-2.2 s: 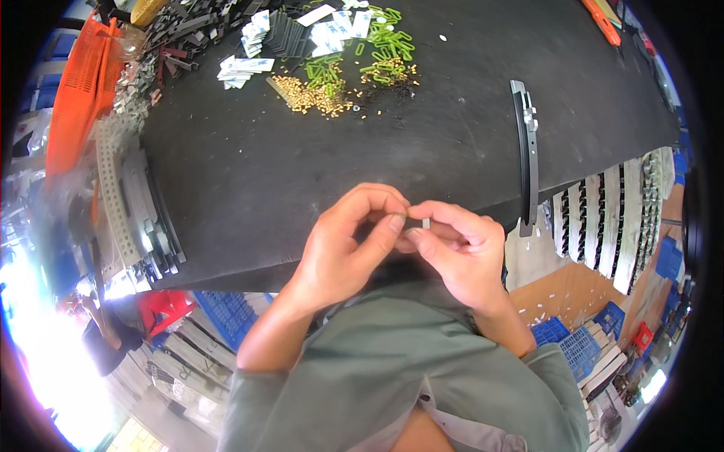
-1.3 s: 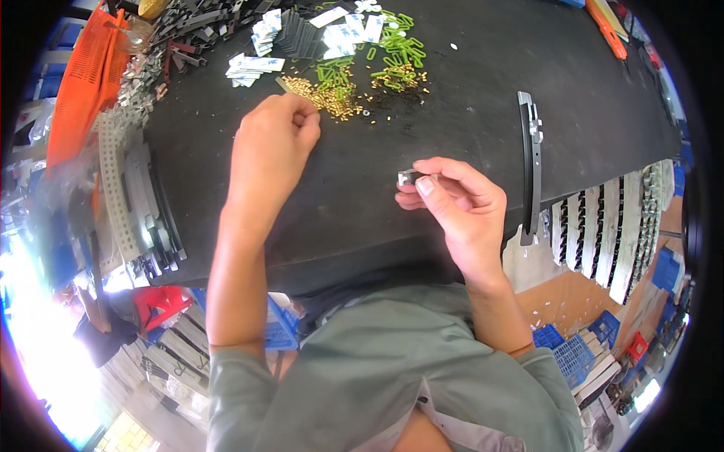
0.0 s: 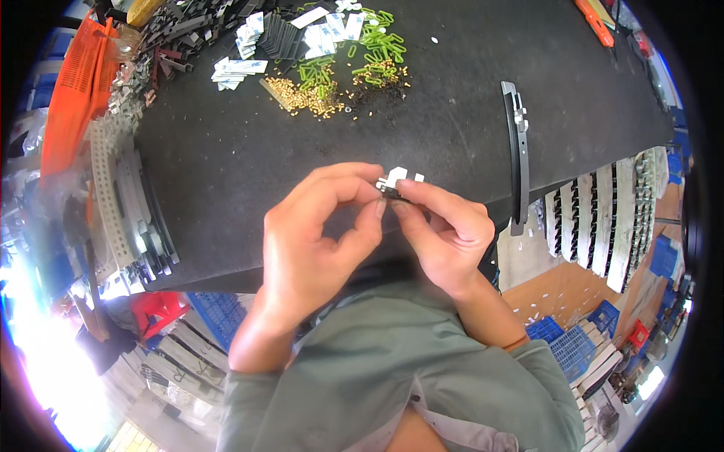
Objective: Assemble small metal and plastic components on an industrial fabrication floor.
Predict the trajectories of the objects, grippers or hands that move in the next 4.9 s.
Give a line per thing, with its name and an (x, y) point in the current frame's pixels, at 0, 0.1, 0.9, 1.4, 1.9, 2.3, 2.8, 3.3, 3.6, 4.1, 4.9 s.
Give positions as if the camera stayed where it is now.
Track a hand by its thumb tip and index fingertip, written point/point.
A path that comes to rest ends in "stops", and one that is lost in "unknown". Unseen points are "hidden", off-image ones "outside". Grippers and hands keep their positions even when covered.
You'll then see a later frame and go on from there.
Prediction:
small black and silver latch block: (398, 185) (400, 185) (403, 193) (401, 179) (401, 169) (407, 166) (409, 166) (410, 166) (421, 158) (432, 121) (451, 109)
thin gray metal strip with hole: hidden hidden hidden hidden (330, 210) (329, 229) (322, 227) (320, 227) (315, 232) (228, 261) hidden
left hand: (374, 209)/(368, 194) (380, 213)/(374, 198) (381, 207)/(392, 189) (198, 61)/(176, 77) (295, 246)/(300, 237) (289, 247)/(287, 233) (300, 250)/(300, 233) (304, 247)/(284, 210) (284, 251)/(284, 246) (225, 276)/(228, 268) (210, 186)/(208, 187)
right hand: (400, 209)/(402, 180) (401, 211)/(400, 182) (404, 206)/(394, 178) (399, 180)/(393, 168) (401, 175)/(395, 159) (406, 171)/(402, 153) (408, 171)/(403, 153) (408, 171)/(405, 152) (422, 163)/(414, 147) (438, 124)/(430, 110) (457, 115)/(449, 100)

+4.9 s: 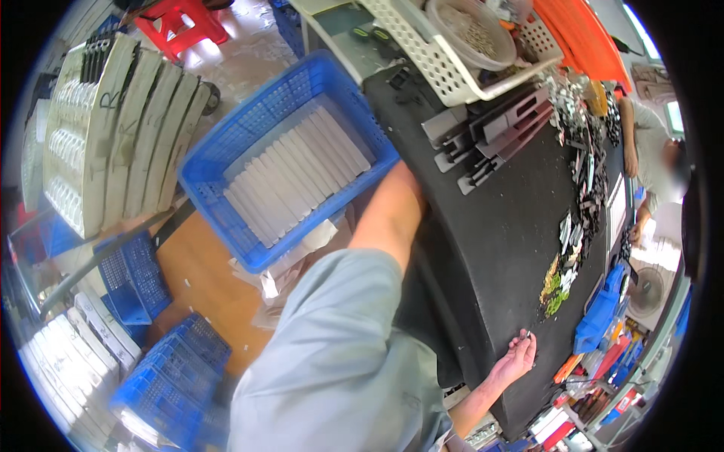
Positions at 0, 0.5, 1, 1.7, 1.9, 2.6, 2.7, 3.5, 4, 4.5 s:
small black and silver latch block: (527, 334) (514, 339) (509, 335) (512, 337) (515, 339) (513, 334) (511, 334) (511, 333) (511, 329) hidden
thin gray metal strip with hole: hidden hidden hidden hidden (507, 319) (498, 306) (496, 304) (506, 320) hidden hidden
left hand: (428, 135)/(420, 126) (360, 172)/(361, 161) (567, 146)/(562, 133) (496, 313)/(509, 309) (495, 322)/(513, 311) (479, 299)/(496, 291) (476, 297)/(493, 296) (494, 320)/(510, 314) (504, 330)/(521, 327) (505, 331)/(519, 327)
right hand: (527, 339)/(530, 331) (515, 342)/(517, 335) (508, 336)/(513, 331) (510, 337)/(516, 331) (512, 339)/(517, 332) (513, 335)/(515, 327) stops

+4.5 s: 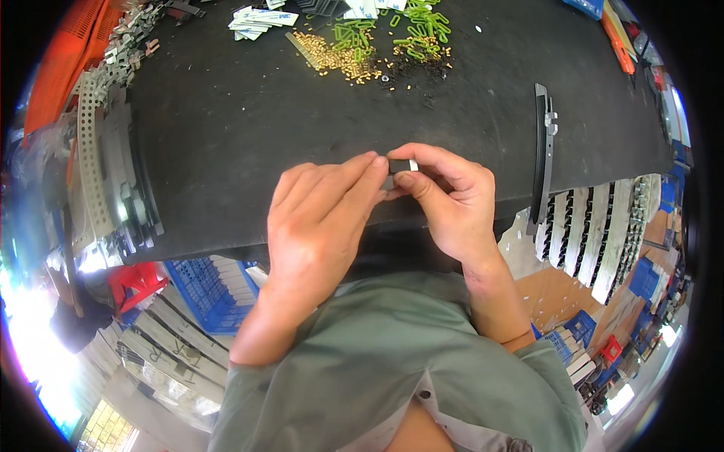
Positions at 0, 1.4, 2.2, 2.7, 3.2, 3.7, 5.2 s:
small black and silver latch block: hidden (410, 180) (439, 150) (443, 141) (441, 150) (456, 138) (449, 144)
thin gray metal strip with hole: hidden (373, 185) (379, 154) (380, 145) (379, 156) (390, 143) (387, 155)
left hand: (374, 194)/(377, 166) (374, 191)/(371, 164) outside (245, 54)/(243, 39) (340, 57)/(337, 46) (231, 77)/(231, 64) (346, 175)/(343, 149)

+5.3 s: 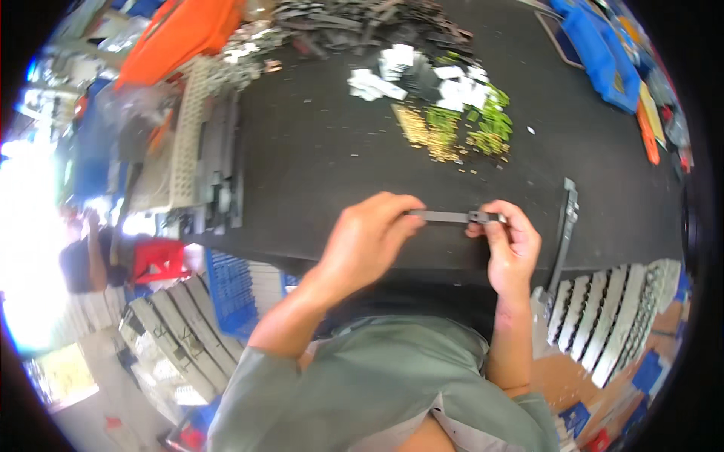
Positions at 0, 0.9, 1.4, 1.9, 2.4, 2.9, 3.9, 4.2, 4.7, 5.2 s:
small black and silver latch block: (494, 217) (502, 220) (559, 218) (548, 216) (530, 213) (532, 216) (543, 213) (542, 209) (535, 213) (555, 243)
thin gray metal strip with hole: (448, 216) (459, 217) (528, 196) (512, 191) (494, 195) (494, 198) (505, 193) (502, 192) (495, 194) (511, 227)
small black plastic end clip: (414, 214) (416, 211) (496, 171) (478, 167) (459, 175) (458, 179) (469, 174) (465, 172) (457, 174) (469, 208)
long gray slotted lock housing: hidden (273, 118) (384, 216) (399, 239) (399, 239) (399, 239) (399, 239) (401, 237) (400, 237) (389, 217)
left hand: (417, 223)/(417, 205) (267, 147)/(258, 151) (355, 235)/(354, 227) (418, 169)/(424, 153) (492, 96)/(489, 91) (485, 88)/(477, 84) (377, 252)/(399, 241) (373, 252)/(398, 235) (376, 250)/(395, 239) (378, 228)/(377, 222)
right hand: (489, 219)/(487, 207) (500, 223)/(497, 212) (555, 221)/(555, 206) (544, 216)/(546, 203) (526, 215)/(526, 205) (527, 217)/(528, 207) (538, 213)/(540, 200) (537, 211)/(539, 198) (530, 212)/(531, 202) (550, 245)/(553, 230)

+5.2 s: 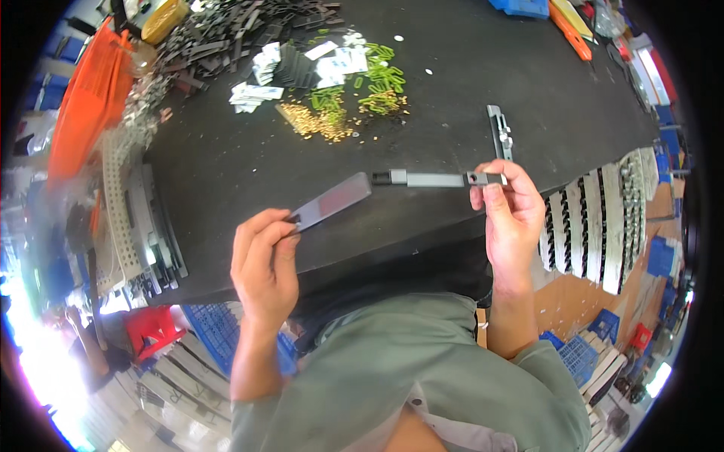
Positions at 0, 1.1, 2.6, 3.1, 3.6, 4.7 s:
small black and silver latch block: (494, 179) (430, 227) hidden hidden hidden hidden
long gray slotted lock housing: (301, 218) (334, 245) (375, 248) (376, 245) (350, 247) (347, 231)
left hand: (295, 234)/(290, 228) (325, 259)/(343, 239) (346, 271)/(365, 236) (377, 267)/(375, 240) (347, 260)/(338, 251) (334, 254)/(321, 249)
right hand: (488, 182)/(486, 165) (420, 235)/(418, 217) (406, 238)/(395, 230) (435, 246)/(424, 229) (435, 254)/(432, 219) (423, 193)/(409, 192)

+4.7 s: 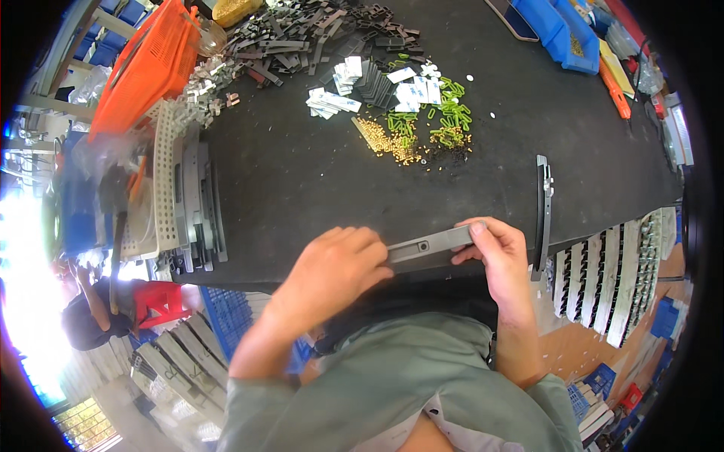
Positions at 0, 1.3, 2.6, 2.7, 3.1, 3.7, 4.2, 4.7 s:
long gray slotted lock housing: (407, 249) (424, 241) (424, 241) (424, 241) (424, 241) (425, 239) (517, 213) (559, 190)
black rectangular adhesive pad: hidden (370, 172) (424, 236) (440, 232) (466, 222) (465, 213) hidden hidden
left hand: (386, 266)/(377, 260) (356, 181)/(358, 166) (402, 258)/(409, 240) (421, 253)/(428, 237) (435, 252)/(428, 231) (387, 273)/(393, 246) (420, 279)/(422, 249) (282, 170)/(275, 151)
right hand: (473, 226)/(460, 223) (467, 235)/(458, 214) (374, 321)/(374, 297) (368, 307)/(359, 283) (366, 279)/(361, 244) (426, 286)/(420, 273) (515, 241)/(525, 236) (563, 207)/(573, 189)

